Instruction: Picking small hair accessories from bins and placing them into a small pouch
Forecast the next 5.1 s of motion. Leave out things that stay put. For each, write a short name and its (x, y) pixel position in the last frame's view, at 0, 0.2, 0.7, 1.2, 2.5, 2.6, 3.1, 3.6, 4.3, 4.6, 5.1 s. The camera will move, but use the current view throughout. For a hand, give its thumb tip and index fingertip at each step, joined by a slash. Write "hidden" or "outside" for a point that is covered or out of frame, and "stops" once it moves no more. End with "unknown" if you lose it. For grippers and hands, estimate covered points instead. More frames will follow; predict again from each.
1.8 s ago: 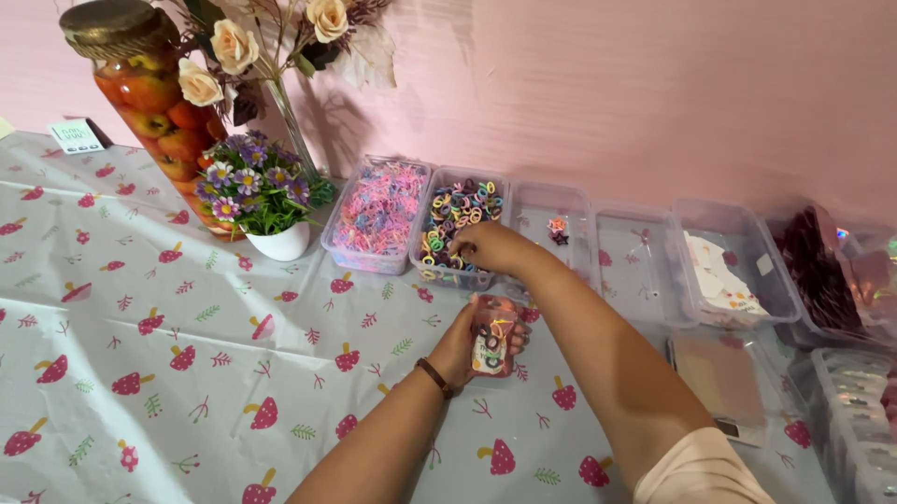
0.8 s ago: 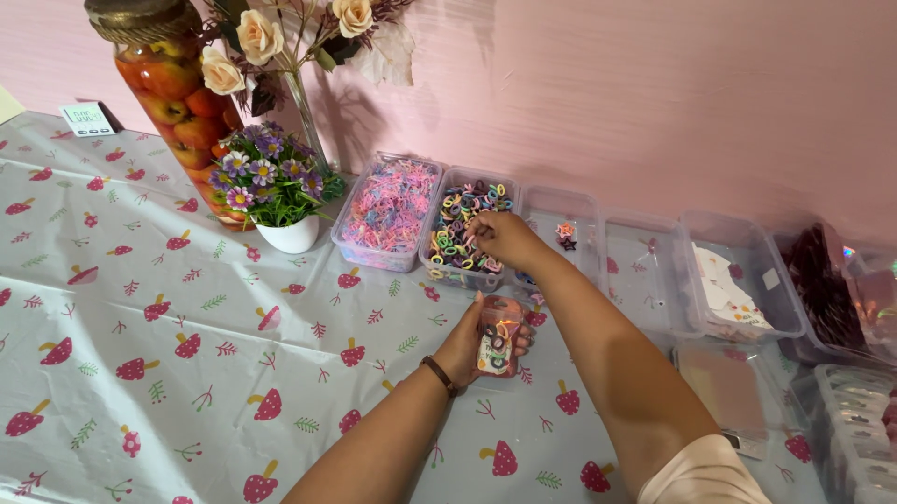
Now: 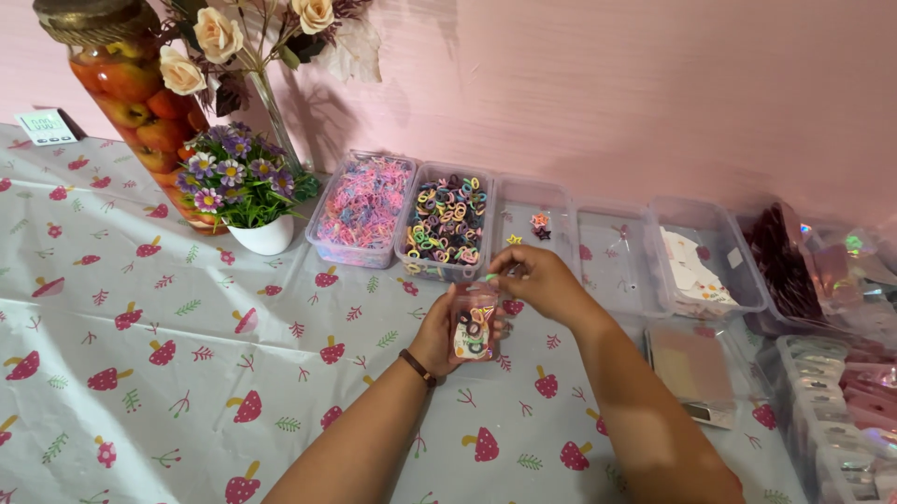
bunch of small colorful hair ties: (491, 279) (490, 292) (493, 304) (494, 308) (476, 332) (476, 328) (474, 322) stops
bunch of small colorful hair ties: hidden hidden hidden hidden hidden hidden hidden hidden (451, 229) (461, 233) (470, 235)
left hand: (455, 289)/(497, 300) (463, 291)/(502, 303) (479, 298)/(505, 311) (478, 303)/(508, 319) (470, 301)/(494, 299) (464, 292)/(499, 307) (464, 279)/(504, 306) (463, 279)/(499, 305) (464, 276)/(505, 307) (463, 279)/(501, 303) (459, 283)/(498, 300)
right hand: (492, 283)/(491, 265) (499, 296)/(488, 285) (503, 304)/(496, 298) (507, 310)/(499, 304) (501, 323)/(474, 292) (502, 318)/(477, 285) (505, 257)/(485, 247) (456, 260)/(450, 251) (455, 234)/(447, 231) (461, 239)/(458, 233) (470, 241)/(466, 233)

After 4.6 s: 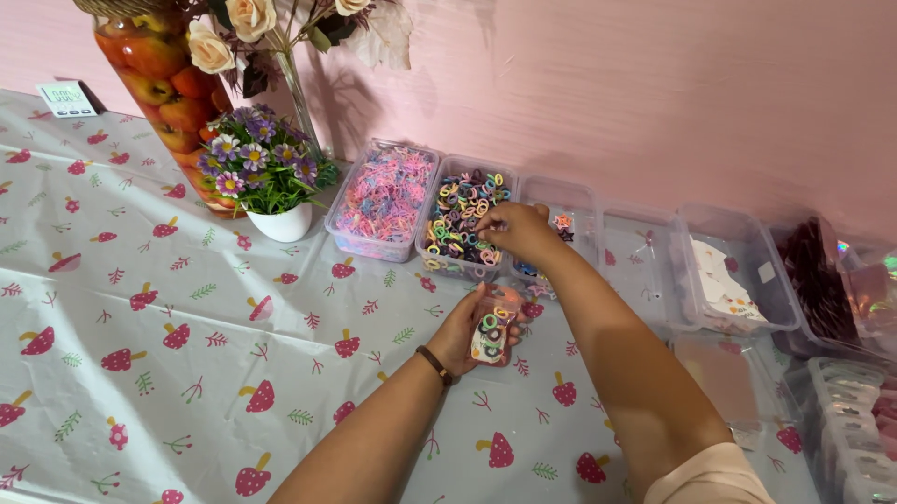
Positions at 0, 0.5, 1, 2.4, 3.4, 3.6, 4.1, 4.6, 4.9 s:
pink holographic pouch: (493, 328) (493, 323) (494, 331) (498, 333) (512, 332) (513, 333) (516, 326) (517, 332) (528, 335)
bunch of small colorful hair ties: (484, 231) (494, 235) (503, 297) hidden hidden hidden hidden hidden hidden
left hand: (484, 279)/(522, 306) (479, 283)/(518, 303) (477, 287)/(518, 312) (492, 297)/(520, 308) (514, 333)/(528, 309) (512, 321)/(525, 305) (503, 320)/(513, 303) (510, 307)/(510, 297) (524, 314)/(521, 302)
right hand: (483, 238)/(480, 231) (494, 241)/(490, 232) (511, 304)/(502, 301) (518, 318)/(497, 324) (521, 323)/(514, 333) (517, 317)/(508, 325) (539, 300)/(522, 285) (529, 321)/(527, 309) (530, 324)/(534, 307)

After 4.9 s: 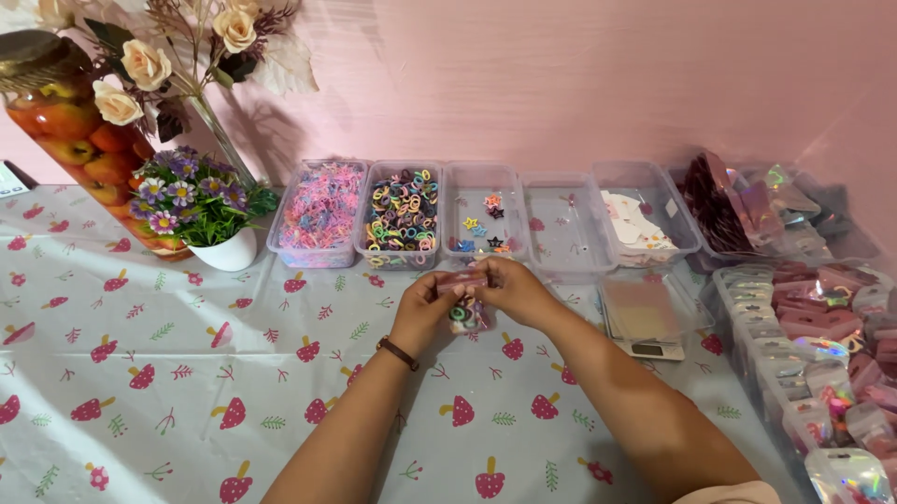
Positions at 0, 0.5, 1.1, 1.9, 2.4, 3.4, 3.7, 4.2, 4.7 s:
pink holographic pouch: (465, 301) (498, 306) (616, 322) outside outside outside outside hidden hidden
pink holographic pouch: hidden hidden hidden hidden hidden (747, 191) (718, 181) (542, 265) (538, 315)
left hand: (460, 285)/(457, 275) (499, 302)/(492, 273) (548, 299)/(546, 308) (466, 264)/(474, 284) (463, 273)/(471, 287) (468, 282)/(474, 289) (481, 282)/(486, 286) (476, 248)/(508, 261) (493, 251)/(544, 300)
right hand: (466, 292)/(468, 276) (505, 293)/(499, 286) (612, 300)/(607, 291) outside outside (758, 220)/(772, 189) (727, 184)/(727, 173) (588, 252)/(557, 237) (544, 291)/(521, 283)

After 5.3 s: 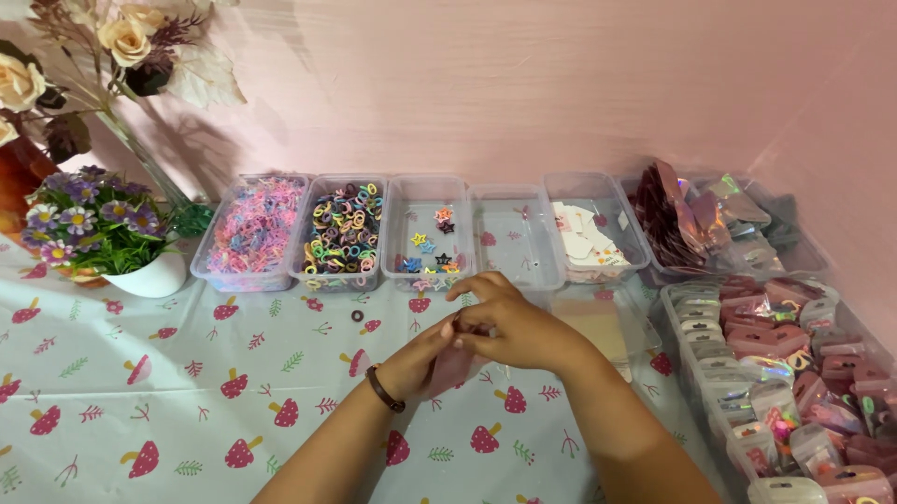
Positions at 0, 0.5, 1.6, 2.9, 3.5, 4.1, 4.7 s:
pink holographic pouch: (451, 361) (447, 344) (439, 337) (442, 347) (441, 337) (424, 330) (368, 323)
white thank-you card: hidden hidden (602, 240) (447, 323) (440, 347) (424, 338) (371, 336)
left hand: (456, 323)/(502, 317) (429, 317)/(467, 317) (416, 306)/(462, 303) (432, 313)/(467, 320) (420, 303)/(457, 324) (412, 281)/(444, 300) (350, 280)/(399, 298)
right hand: (456, 348)/(468, 341) (495, 295)/(486, 295) (612, 239)/(606, 234) (453, 308)/(440, 302) (452, 319)/(436, 312) (442, 316)/(421, 284) (358, 279)/(348, 269)

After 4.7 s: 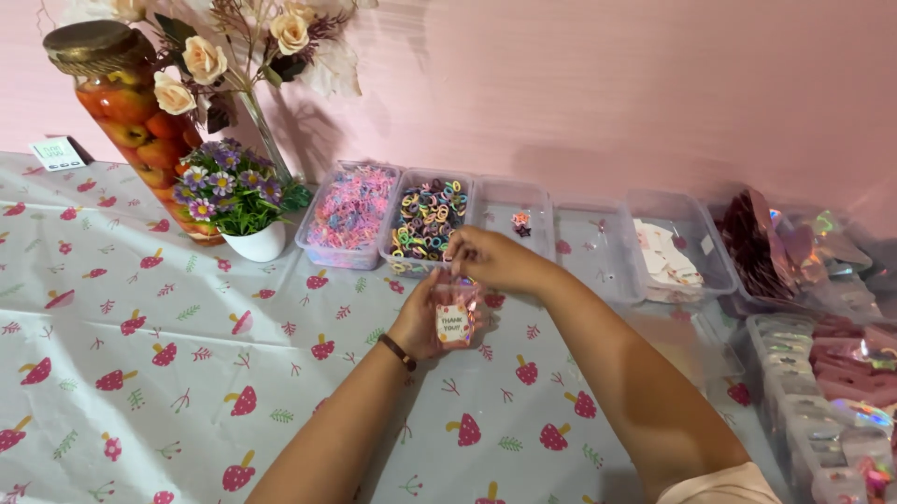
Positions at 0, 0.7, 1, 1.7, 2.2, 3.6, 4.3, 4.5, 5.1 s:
bunch of small dark and yellow hair ties: hidden hidden (424, 225) (445, 241) (471, 284) (463, 274) (457, 288) (452, 301) (450, 315)
left hand: (438, 268)/(481, 291) (440, 286)/(482, 306) (442, 284)/(485, 306) (439, 285)/(483, 304) (441, 284)/(478, 304) (441, 282)/(476, 296) (441, 284)/(469, 298) (448, 284)/(473, 296) (445, 294)/(468, 306)
right hand: (455, 267)/(447, 256) (418, 269)/(410, 249) (421, 230)/(415, 228) (432, 232)/(431, 230) (466, 295)/(461, 294) (465, 278)/(454, 271) (456, 289)/(448, 286) (459, 299)/(450, 297) (474, 296)/(452, 297)

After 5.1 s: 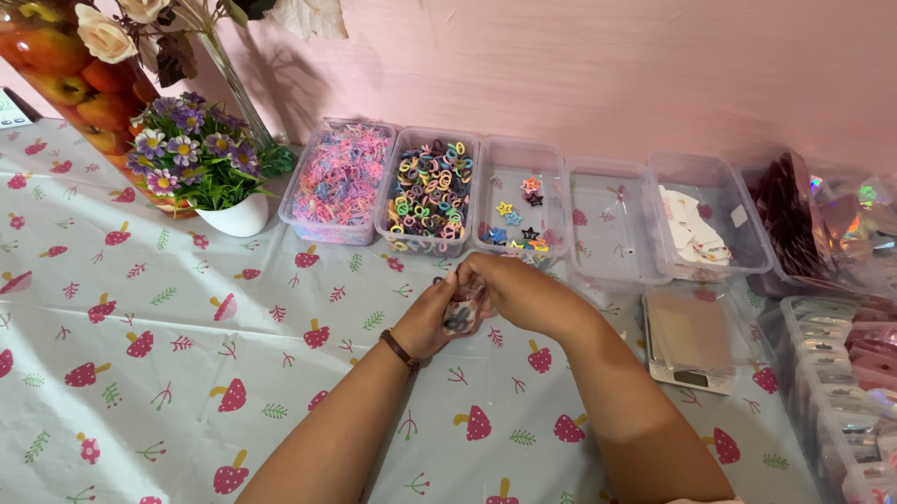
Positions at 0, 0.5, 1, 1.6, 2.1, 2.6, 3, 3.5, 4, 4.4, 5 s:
bunch of small colorful hair ties: hidden hidden hidden hidden hidden hidden hidden hidden hidden (433, 185) (451, 201)
left hand: (452, 277)/(477, 288) (452, 269)/(488, 287) (438, 265)/(483, 278) (452, 268)/(485, 280) (450, 266)/(481, 280) (433, 263)/(482, 277) stops
right hand: (489, 287)/(463, 287) (486, 259)/(465, 249) (470, 276)/(430, 239) (489, 285)/(475, 282) (479, 305)/(468, 296) (487, 253)/(472, 263) (529, 219)/(516, 218) (445, 203)/(436, 204) (438, 214)/(428, 208) (438, 189)/(424, 186) (447, 203)/(443, 195)

